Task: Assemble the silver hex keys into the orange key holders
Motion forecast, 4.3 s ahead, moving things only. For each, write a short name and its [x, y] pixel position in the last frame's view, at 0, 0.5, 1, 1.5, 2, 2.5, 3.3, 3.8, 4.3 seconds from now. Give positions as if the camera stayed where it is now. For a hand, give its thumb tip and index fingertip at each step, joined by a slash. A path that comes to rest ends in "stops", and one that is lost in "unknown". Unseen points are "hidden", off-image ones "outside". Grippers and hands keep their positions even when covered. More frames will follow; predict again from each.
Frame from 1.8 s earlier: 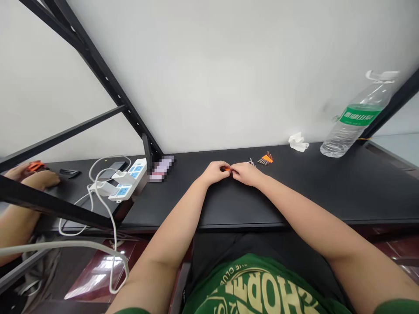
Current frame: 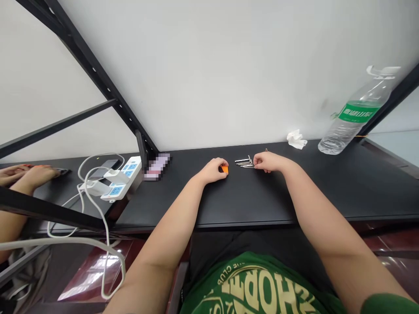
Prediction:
orange hex key holder: [225, 169] [226, 169] [225, 168] [226, 166] [224, 160] [225, 158] [231, 162] [229, 161] [228, 159]
large silver hex key: [242, 160] [242, 160] [242, 160] [237, 156] [232, 153] [232, 153] [232, 156] [228, 154] [225, 152]
left hand: [224, 174]/[228, 167] [225, 174]/[228, 167] [225, 174]/[228, 164] [226, 171]/[228, 162] [225, 166]/[223, 157] [226, 164]/[223, 155] [232, 167]/[229, 157] [230, 165]/[231, 154] [230, 165]/[228, 152]
right hand: [257, 168]/[257, 167] [257, 167]/[256, 168] [252, 164]/[253, 164] [245, 158]/[244, 162] [240, 158]/[238, 158] [240, 157]/[239, 158] [235, 157]/[233, 157] [225, 154]/[228, 151] [225, 155]/[224, 156]

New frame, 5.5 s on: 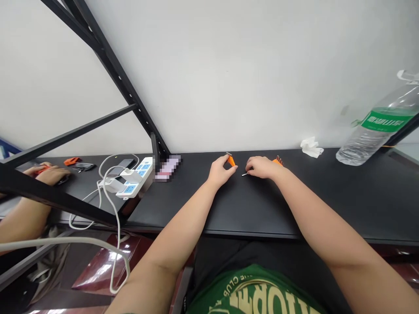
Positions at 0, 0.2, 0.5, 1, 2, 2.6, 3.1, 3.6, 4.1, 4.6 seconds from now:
orange hex key holder: [231, 161] [231, 161] [231, 162] [235, 164] [238, 167] [237, 166] [237, 170] [237, 166] stops
large silver hex key: [246, 174] [246, 174] [241, 167] [239, 160] hidden [238, 161] [236, 162] [236, 159] stops
medium silver hex key: hidden hidden hidden hidden hidden hidden hidden [256, 179] [253, 177] [246, 169]
left hand: [236, 167]/[232, 158] [236, 167]/[232, 159] [234, 167]/[232, 158] [238, 170]/[237, 160] [240, 174]/[241, 170] [241, 173]/[238, 167] [239, 175]/[236, 171] [240, 171]/[240, 164] [239, 174]/[238, 162] [240, 172]/[238, 158]
right hand: [250, 172]/[248, 174] [250, 174]/[247, 175] [245, 169]/[244, 168] [241, 160]/[240, 164] [241, 166]/[236, 159] [241, 158]/[246, 165] [238, 163]/[241, 168] [236, 161]/[241, 167] [259, 176]/[254, 178] [249, 172]/[248, 171]

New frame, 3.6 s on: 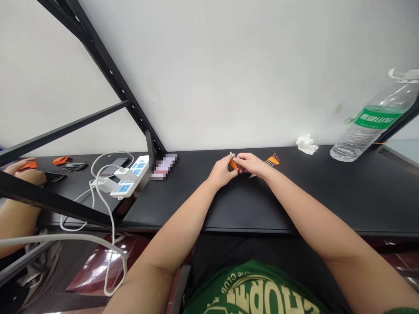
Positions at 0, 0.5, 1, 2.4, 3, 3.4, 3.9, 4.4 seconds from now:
medium silver hex key: [252, 176] [249, 174] [242, 166] [238, 160] [238, 161] [238, 162] hidden hidden
medium silver hex key: hidden hidden hidden hidden [258, 173] [253, 176] [243, 165] [241, 160]
left hand: [237, 169]/[237, 161] [236, 171]/[234, 159] [236, 169]/[234, 156] [241, 171]/[231, 147] [239, 172]/[234, 151] [240, 173]/[235, 152] [238, 171]/[233, 151] [238, 170]/[232, 150]
right hand: [233, 158]/[238, 165] [255, 173]/[250, 175] [246, 170]/[245, 169] [246, 162]/[235, 154] [262, 166]/[260, 166] [257, 172]/[257, 170] [248, 161]/[249, 159] [243, 156]/[243, 155]

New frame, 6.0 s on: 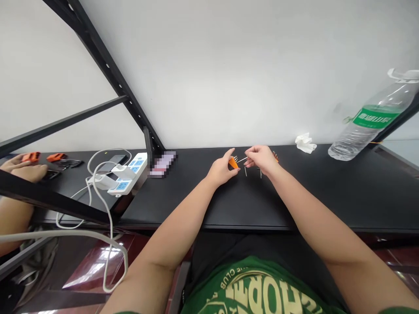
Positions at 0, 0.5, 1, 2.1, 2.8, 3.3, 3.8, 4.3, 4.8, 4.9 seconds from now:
thin silver hex key: [245, 172] [245, 172] [245, 172] [241, 165] [238, 162] [237, 161] [237, 161] hidden hidden hidden
right hand: [245, 153]/[247, 154] [244, 153]/[246, 154] [235, 156]/[241, 159] [244, 169]/[244, 168] [243, 161]/[241, 164] [239, 163]/[235, 162] [239, 162]/[239, 164] [257, 160]/[256, 160] [256, 169]/[253, 168] [257, 169]/[255, 167]

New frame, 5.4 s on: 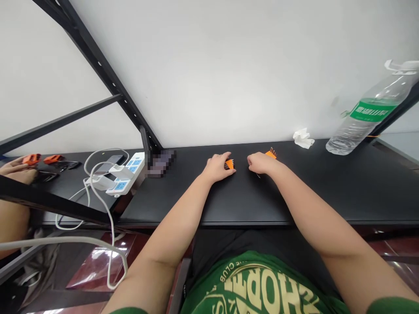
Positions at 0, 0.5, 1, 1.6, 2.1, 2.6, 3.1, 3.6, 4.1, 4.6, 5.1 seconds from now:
orange hex key holder: [230, 163] [230, 165] [230, 165] [230, 164] [229, 164] [227, 158] [229, 160] [231, 161] [229, 157] [222, 154] [225, 156]
small silver hex key: hidden hidden hidden [252, 169] [249, 166] [244, 171] [235, 159] [234, 160] hidden hidden hidden
small silver hex key: [259, 176] [259, 176] [259, 176] [259, 176] [259, 176] hidden hidden hidden hidden hidden [233, 158]
left hand: [234, 169]/[231, 153] [195, 153]/[180, 147] [194, 153]/[179, 147] [236, 174]/[230, 158] [233, 171]/[231, 162] [232, 165]/[229, 155] [235, 168]/[233, 157] [235, 168]/[235, 158] [233, 164]/[230, 155] [227, 160]/[224, 147] [231, 163]/[228, 150]
right hand: [252, 169]/[251, 168] [253, 170]/[252, 168] [253, 169]/[252, 168] [259, 172]/[256, 172] [255, 169]/[254, 168] [250, 176]/[249, 175] [239, 158]/[234, 158] [239, 158]/[232, 160] [235, 163]/[224, 160] [251, 167]/[247, 166] [238, 158]/[234, 158]

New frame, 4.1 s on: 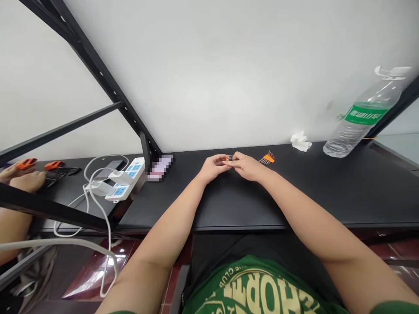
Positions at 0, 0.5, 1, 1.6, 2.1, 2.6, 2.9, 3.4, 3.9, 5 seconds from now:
left hand: [232, 168]/[229, 158] [226, 164]/[222, 151] [229, 166]/[226, 154] [232, 168]/[229, 155] [233, 170]/[232, 157] [232, 171]/[230, 156] stops
right hand: [233, 166]/[223, 164] [250, 170]/[246, 169] [236, 161]/[233, 161] [235, 159]/[231, 161] [234, 160]/[229, 163] [234, 163]/[228, 165] [234, 167]/[228, 167] [229, 167]/[226, 165] [230, 167]/[225, 163] unknown

